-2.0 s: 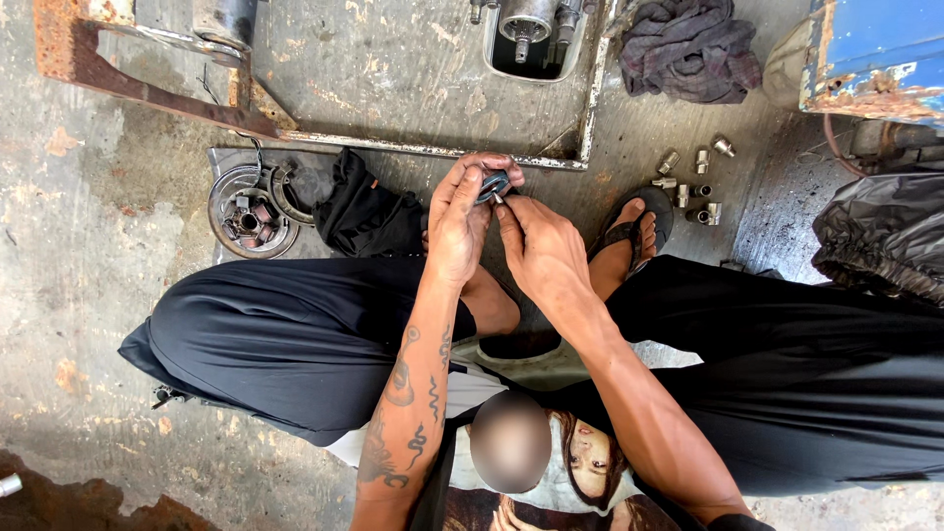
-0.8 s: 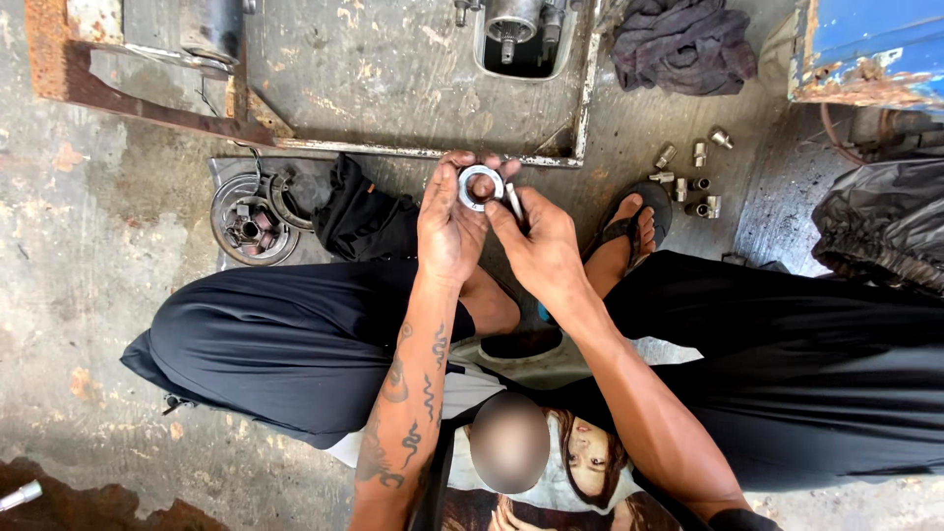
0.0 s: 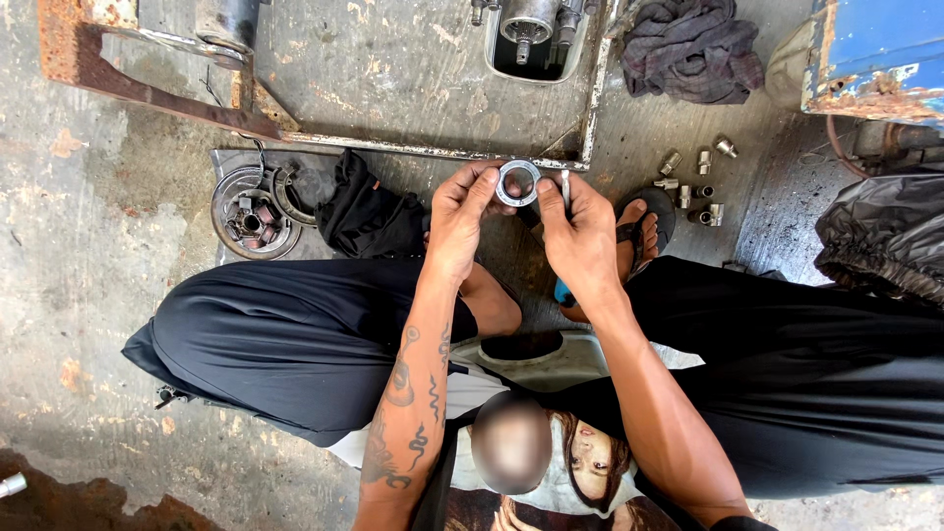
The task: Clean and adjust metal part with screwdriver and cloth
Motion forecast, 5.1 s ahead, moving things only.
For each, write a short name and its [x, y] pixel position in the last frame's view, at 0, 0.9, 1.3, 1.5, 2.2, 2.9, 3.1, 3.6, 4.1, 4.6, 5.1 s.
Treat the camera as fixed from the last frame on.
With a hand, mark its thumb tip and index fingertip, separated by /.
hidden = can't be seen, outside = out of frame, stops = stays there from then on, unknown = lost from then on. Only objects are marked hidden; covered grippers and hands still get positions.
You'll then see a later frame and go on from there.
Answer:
blue-handled screwdriver: [566, 229] [554, 222] [563, 219] [571, 215] [574, 219] [551, 218] [552, 218] [548, 216] [575, 248] [576, 228] [569, 231]
left hand: [492, 170]/[506, 163] [507, 182]/[515, 167] [500, 179]/[516, 170] [503, 176]/[514, 166] [511, 185]/[521, 173] [512, 186]/[513, 169] [513, 186]/[515, 171] [510, 186]/[513, 174] [505, 179]/[508, 165] [516, 188]/[514, 174] [506, 179]/[523, 184]
right hand: [553, 184]/[540, 199] [535, 195]/[539, 210] [547, 186]/[544, 199] [558, 180]/[554, 170] [545, 180]/[545, 172] [536, 191]/[533, 187] [539, 192]/[537, 182] [523, 192]/[515, 186] [554, 179]/[528, 193] [549, 179]/[552, 177] [540, 186]/[541, 185]

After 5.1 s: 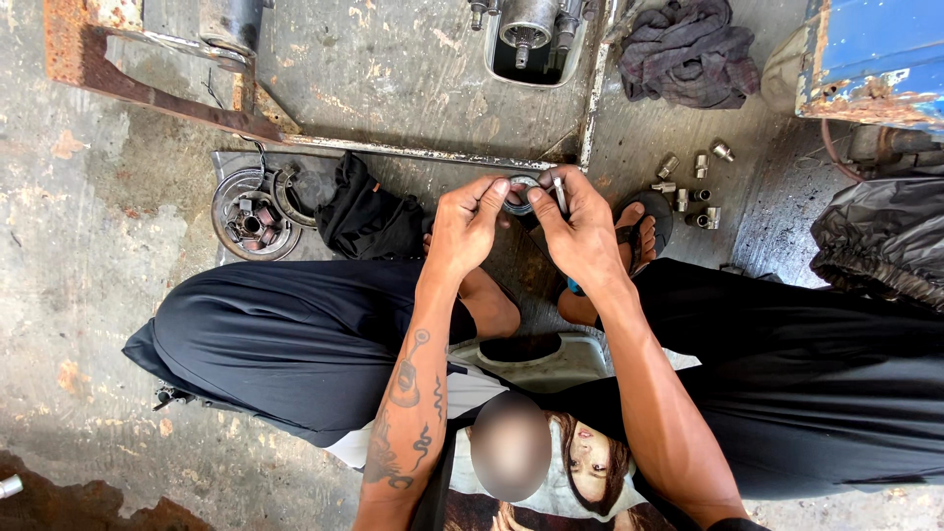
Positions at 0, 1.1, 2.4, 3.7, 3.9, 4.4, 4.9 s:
small metal ring seal: [521, 195] [517, 193] [511, 200] [498, 194] stops
blue-handled screwdriver: [568, 233] [569, 216] [566, 215] [542, 274] stops
left hand: [505, 182]/[522, 186] [518, 185]/[524, 175] [522, 196]/[529, 185] [502, 185]/[518, 178] [501, 181]/[515, 178] [503, 189]/[516, 184] [504, 193]/[520, 188]
right hand: [539, 188]/[541, 187] [534, 185]/[542, 180] [542, 194]/[542, 192] [523, 201]/[509, 230] stops

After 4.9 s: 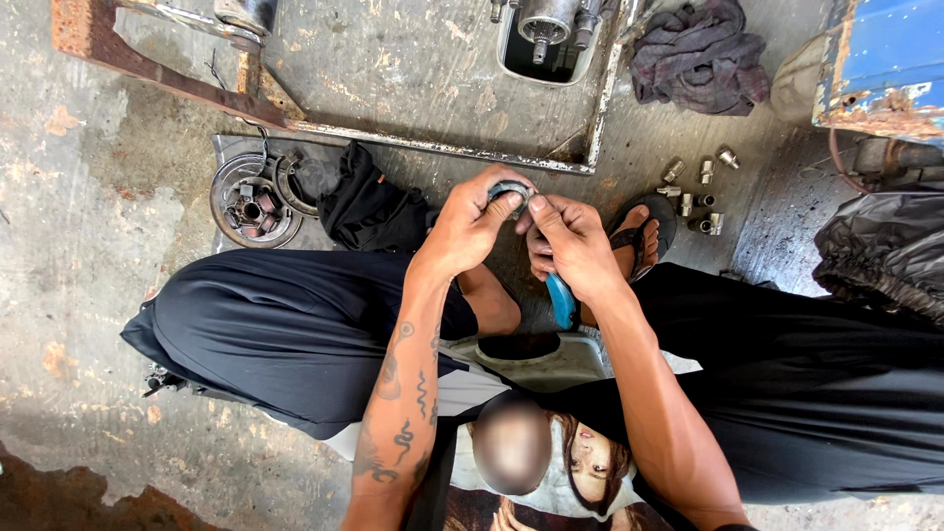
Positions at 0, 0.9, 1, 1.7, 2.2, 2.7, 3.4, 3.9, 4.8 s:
small metal ring seal: [509, 196] [505, 206] [505, 207] [507, 213] stops
blue-handled screwdriver: [550, 268] [560, 276] [561, 277] [572, 284] stops
left hand: [518, 188]/[534, 184] [511, 194]/[522, 198] [510, 195]/[522, 199] [517, 205]/[529, 209] stops
right hand: [534, 200]/[520, 229] [530, 222]/[522, 256] stops

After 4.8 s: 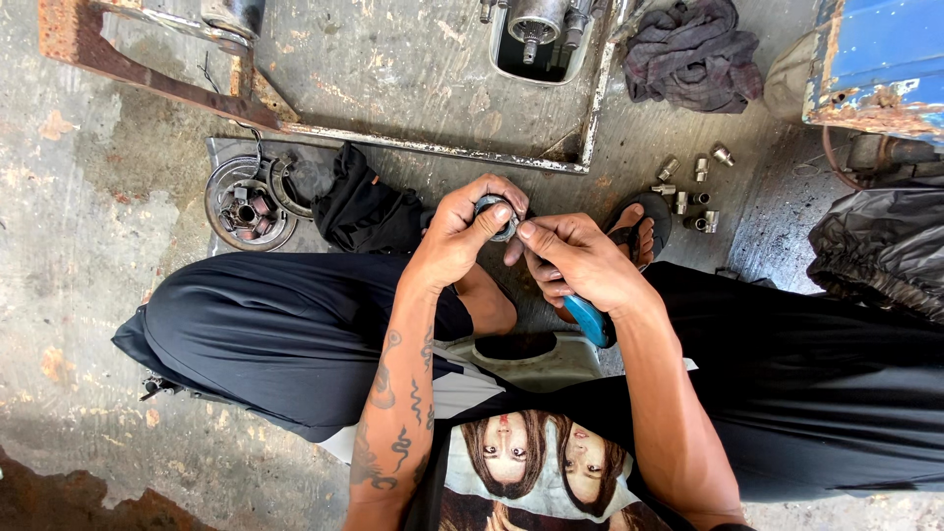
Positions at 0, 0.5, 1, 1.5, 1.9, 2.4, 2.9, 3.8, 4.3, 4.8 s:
small metal ring seal: [496, 217] [500, 213] [499, 213] [498, 213] [491, 208] [498, 194] [492, 193] [494, 197] [492, 187] [538, 191]
blue-handled screwdriver: [562, 285] [563, 282] [564, 281] [559, 282] [547, 283] [543, 280] [543, 279] [540, 277] [550, 254] [580, 220]
left hand: [502, 203]/[514, 210] [503, 199]/[519, 205] [504, 206]/[520, 202] [505, 201]/[521, 186] [504, 195]/[515, 190] [511, 198]/[517, 179] [508, 187]/[513, 179] [510, 195]/[513, 189] [497, 177]/[503, 170] [540, 196]/[540, 174]
right hand: [522, 226]/[516, 261] [527, 220]/[523, 255] [529, 219]/[523, 254] [525, 220]/[517, 255] [516, 221]/[507, 255] [516, 216]/[506, 253] [519, 212]/[504, 245] [519, 213]/[507, 247] [535, 197]/[525, 204] [555, 185]/[562, 185]

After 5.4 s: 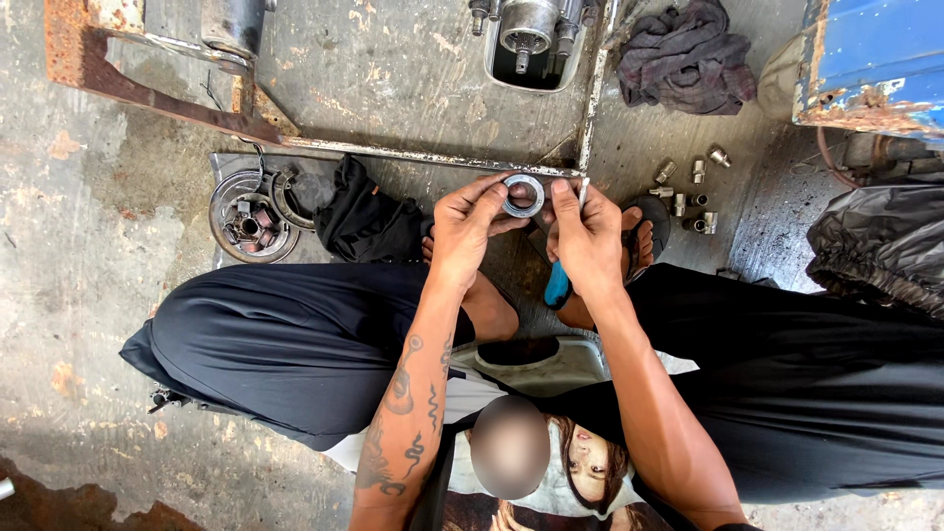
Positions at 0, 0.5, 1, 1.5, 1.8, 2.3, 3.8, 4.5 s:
small metal ring seal: [521, 196] [527, 201] [503, 175] [485, 189] [490, 193] [481, 201] [466, 210] [462, 211]
blue-handled screwdriver: [568, 246] [580, 242] [546, 246] [510, 259] [506, 266] [504, 243] [493, 259] [489, 259]
left hand: [501, 189]/[509, 174] [520, 200]/[523, 186] [488, 164]/[512, 181] [466, 188]/[484, 175] [465, 196]/[493, 155] [460, 169]/[488, 168] [399, 171]/[485, 199] [393, 176]/[473, 198]
right hand: [563, 186]/[544, 203] [567, 174]/[556, 194] [558, 188]/[541, 195] [499, 224]/[491, 215] [494, 231]/[482, 212] [490, 231]/[481, 212] [478, 247]/[468, 244] [473, 247]/[460, 240]

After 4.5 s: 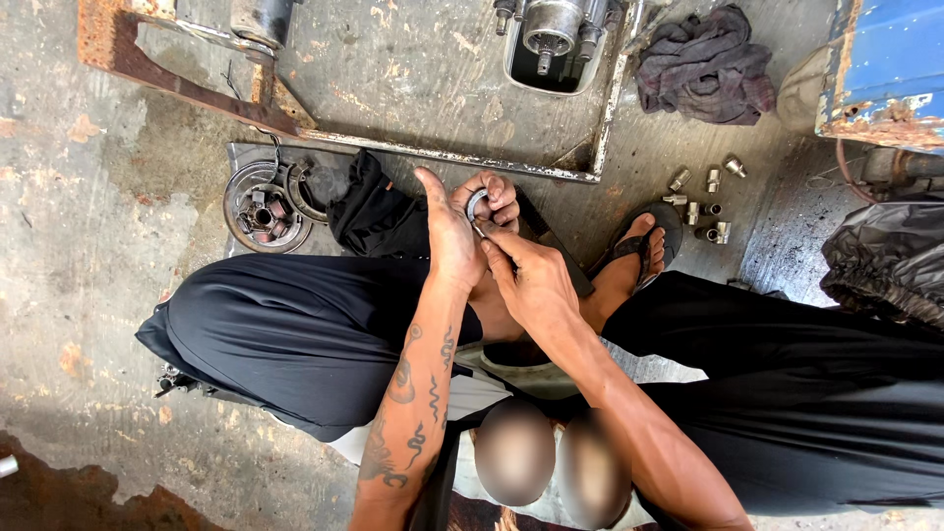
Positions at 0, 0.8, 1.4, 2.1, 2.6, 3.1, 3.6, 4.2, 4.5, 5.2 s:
left hand: [413, 170]/[491, 196] [418, 170]/[492, 196] [408, 168]/[481, 193] [424, 173]/[493, 203] [428, 169]/[501, 194] [447, 163]/[490, 207] [436, 169]/[489, 206] [434, 175]/[493, 211] [425, 175]/[489, 211] [442, 173]/[496, 214]
right hand: [489, 244]/[476, 237] [495, 243]/[485, 233] [495, 246]/[484, 231] [495, 245]/[486, 230] [500, 236]/[488, 212] [490, 242]/[479, 220] [492, 245]/[478, 226] stops

